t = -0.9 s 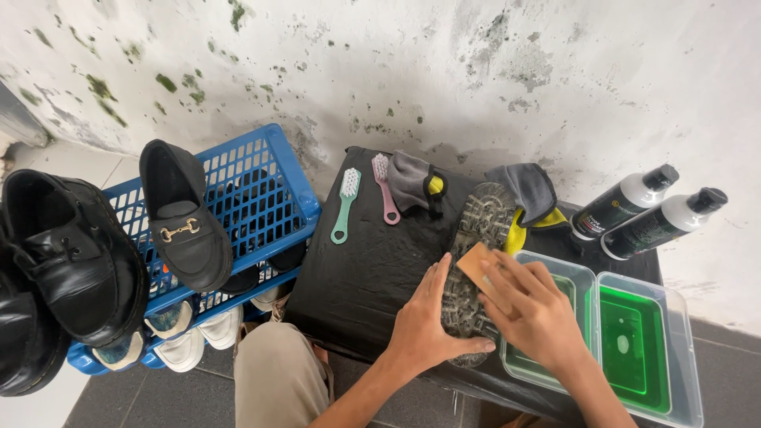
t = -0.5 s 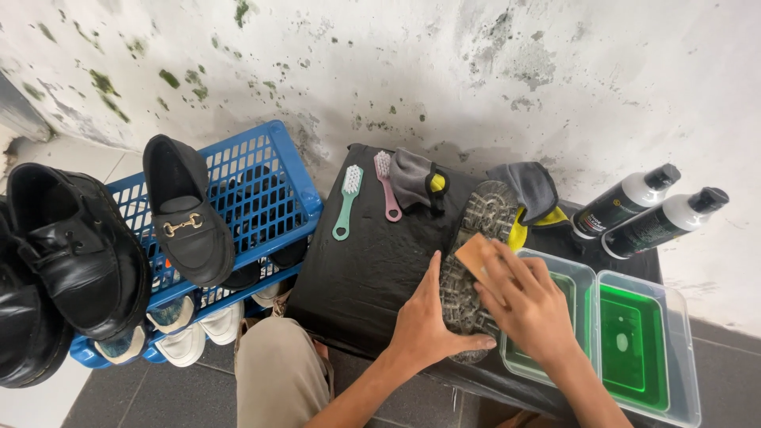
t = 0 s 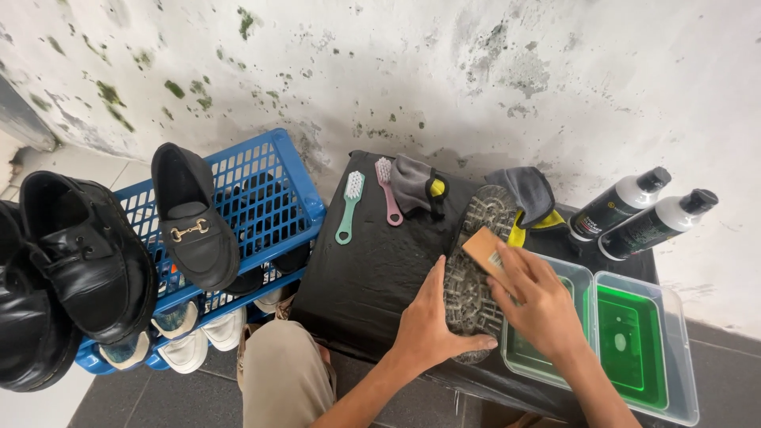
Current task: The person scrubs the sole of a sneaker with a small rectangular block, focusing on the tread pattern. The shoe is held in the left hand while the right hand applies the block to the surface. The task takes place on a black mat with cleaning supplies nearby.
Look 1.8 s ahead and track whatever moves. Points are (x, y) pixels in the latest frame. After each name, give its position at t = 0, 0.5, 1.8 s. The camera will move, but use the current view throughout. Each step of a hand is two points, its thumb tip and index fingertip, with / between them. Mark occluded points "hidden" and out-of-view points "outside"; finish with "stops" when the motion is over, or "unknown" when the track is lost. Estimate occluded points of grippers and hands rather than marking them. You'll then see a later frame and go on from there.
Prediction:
wooden block brush: (491, 257) (489, 276) (501, 210)
left hand: (495, 342)/(442, 257) (496, 341)/(450, 255) (495, 337)/(457, 255)
right hand: (494, 284)/(499, 247) (488, 304)/(489, 259) (495, 238)/(508, 202)

